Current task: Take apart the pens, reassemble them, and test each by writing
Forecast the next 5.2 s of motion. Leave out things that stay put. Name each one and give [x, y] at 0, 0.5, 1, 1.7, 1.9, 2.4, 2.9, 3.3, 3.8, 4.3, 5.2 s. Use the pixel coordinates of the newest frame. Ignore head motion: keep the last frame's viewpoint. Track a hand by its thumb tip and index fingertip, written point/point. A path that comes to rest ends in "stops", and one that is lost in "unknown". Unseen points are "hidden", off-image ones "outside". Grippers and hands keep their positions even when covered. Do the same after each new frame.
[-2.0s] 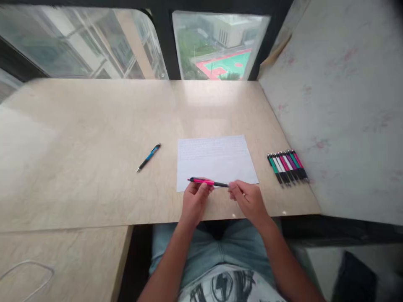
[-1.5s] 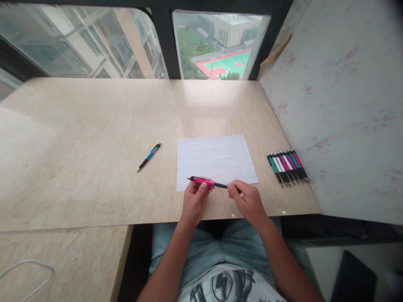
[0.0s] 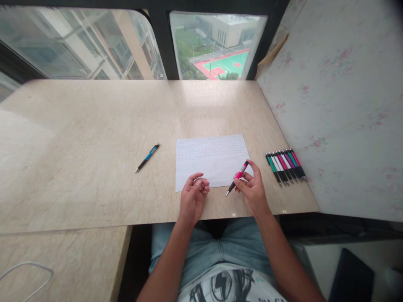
pink and black pen: [238, 177] [239, 176] [240, 176] [239, 177] [238, 177] [239, 177] [240, 173] [229, 160] [220, 158] stops
right hand: [236, 180]/[248, 162] [238, 179]/[249, 162] [238, 178]/[251, 161] [237, 179]/[250, 164] [236, 180]/[249, 164] [236, 179]/[250, 163] [234, 175]/[250, 160] [220, 152]/[216, 154] [206, 153]/[207, 160] [206, 153]/[208, 161] [209, 152]/[211, 161]

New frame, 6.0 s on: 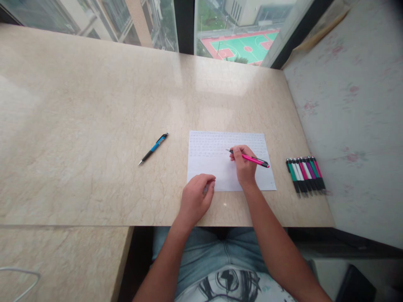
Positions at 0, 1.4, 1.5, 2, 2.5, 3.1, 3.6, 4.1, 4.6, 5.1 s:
pink and black pen: [249, 158] [256, 185] [254, 187] [255, 181] [282, 177] [284, 176] [290, 173] [290, 177] stops
blue pen barrel: [154, 148] [154, 148] [154, 148] [154, 148] [154, 148] [154, 148] [154, 148] [154, 148] [165, 148] [208, 184]
left hand: [212, 185]/[216, 182] [215, 184]/[217, 183] [215, 185]/[218, 184] [215, 184]/[216, 183] [215, 184]/[216, 183] [214, 184]/[215, 182] [214, 184]/[215, 182] [197, 178]/[200, 174] [165, 157]/[165, 155] [220, 189]/[214, 183]
right hand: [236, 149]/[232, 152] [261, 197]/[266, 166] [259, 200]/[263, 167] [258, 194]/[272, 167] [286, 187]/[284, 179] [293, 187]/[289, 187] [298, 185]/[296, 185] [257, 193]/[255, 193] [253, 193]/[251, 193] [250, 193]/[240, 195]

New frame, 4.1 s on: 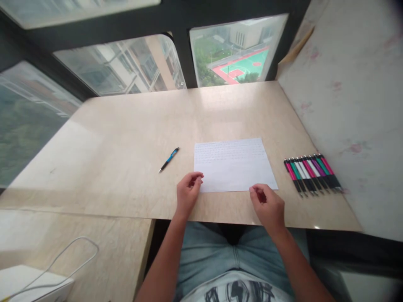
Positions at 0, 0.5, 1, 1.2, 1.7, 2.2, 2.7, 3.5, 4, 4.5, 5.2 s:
blue pen barrel: [169, 159] [177, 158] [206, 181] [210, 183] [209, 184] [209, 183] [208, 183] [204, 183] [200, 185] [201, 185] [201, 181]
silver pen tip cone: hidden hidden hidden hidden hidden hidden hidden [234, 182] [226, 167] stops
left hand: [199, 178]/[201, 176] [176, 165]/[177, 163] [215, 185]/[211, 181] [222, 187]/[219, 183] [223, 185]/[222, 183] [223, 185]/[222, 183] [220, 184]/[220, 181] [215, 183]/[216, 180] [211, 184]/[214, 182] [212, 184]/[214, 182] [206, 180]/[209, 180]
right hand: [253, 190]/[253, 191] [249, 190]/[249, 191] [241, 188]/[235, 191] [235, 182]/[235, 195] [236, 184]/[236, 195] [237, 182]/[235, 193] [236, 181]/[233, 185] [237, 182]/[235, 179] [226, 166]/[224, 168] [231, 169]/[228, 176] [243, 181]/[242, 179]

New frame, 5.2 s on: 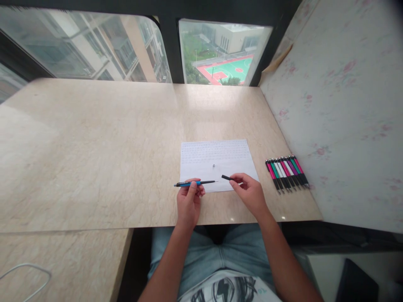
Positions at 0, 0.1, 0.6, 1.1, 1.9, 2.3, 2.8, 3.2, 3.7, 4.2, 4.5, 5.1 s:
black rubber pen grip: [227, 178] [226, 175] [216, 169] stops
black inner pen tube: [208, 182] [208, 182] [209, 182] [212, 186] [214, 188] [212, 186] [213, 187] [211, 185] [215, 183] [228, 175] [222, 168] [219, 167]
left hand: [195, 182]/[198, 181] [195, 183]/[198, 181] [196, 183]/[198, 181] [202, 185]/[204, 184] [205, 186]/[206, 185] [202, 186]/[204, 185] [202, 188]/[204, 185] [199, 186]/[201, 185] [195, 184]/[198, 183] [192, 183]/[196, 183] [192, 184]/[196, 183] [201, 186]/[203, 184]
right hand: [231, 182]/[230, 179] [232, 179]/[230, 177] [222, 170]/[220, 175] [219, 185]/[220, 195] [217, 187]/[215, 191] [220, 184]/[218, 193] [219, 187]/[217, 195] [219, 184]/[216, 192] [224, 185]/[221, 184] [236, 179]/[234, 176] [225, 171]/[225, 170] [215, 187]/[214, 188]

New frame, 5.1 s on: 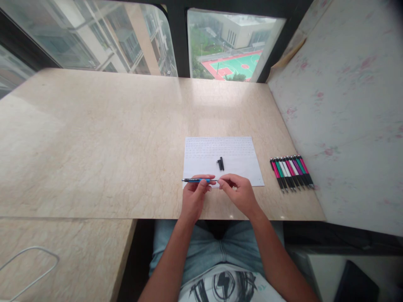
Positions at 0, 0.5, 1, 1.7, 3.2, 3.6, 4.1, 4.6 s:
blue pen barrel: [196, 180] [193, 178] [193, 179] [193, 178] [207, 177] [202, 177] [205, 180] [210, 179]
thin ink refill: [215, 180] [215, 177] [214, 179] [232, 174] [226, 168] stops
left hand: [205, 181]/[207, 180] [201, 178]/[202, 176] [202, 179]/[202, 177] [200, 178]/[201, 176] [216, 180]/[212, 178] [209, 179]/[207, 177] [213, 183]/[210, 180] [218, 183]/[214, 179]
right hand: [219, 183]/[217, 183] [235, 175]/[232, 174] [229, 165]/[225, 169] [242, 184]/[239, 184] [220, 179]/[216, 179] [227, 175]/[226, 175] [231, 167]/[229, 167] [220, 180]/[218, 180]

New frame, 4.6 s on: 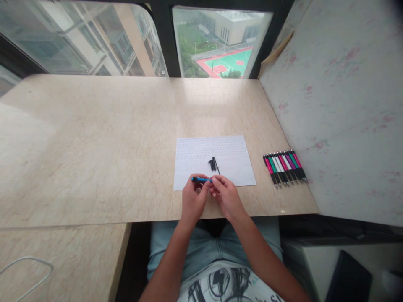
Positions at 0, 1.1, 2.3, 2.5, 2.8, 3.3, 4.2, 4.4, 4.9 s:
blue pen barrel: [201, 180] [202, 180] [225, 165] stops
left hand: [211, 183]/[207, 179] [199, 180]/[202, 180] [205, 186]/[205, 185] [206, 187]/[207, 187] [205, 186]/[207, 187] [203, 187]/[206, 190] [206, 189]/[207, 197] [207, 189]/[207, 197] [209, 191]/[209, 196]
right hand: [213, 179]/[211, 179] [226, 180]/[224, 182] [227, 170]/[225, 164] [224, 167]/[224, 163] [229, 166]/[227, 163] [231, 183]/[228, 192] [224, 188]/[226, 199] [225, 187]/[229, 199] [226, 187]/[230, 200]

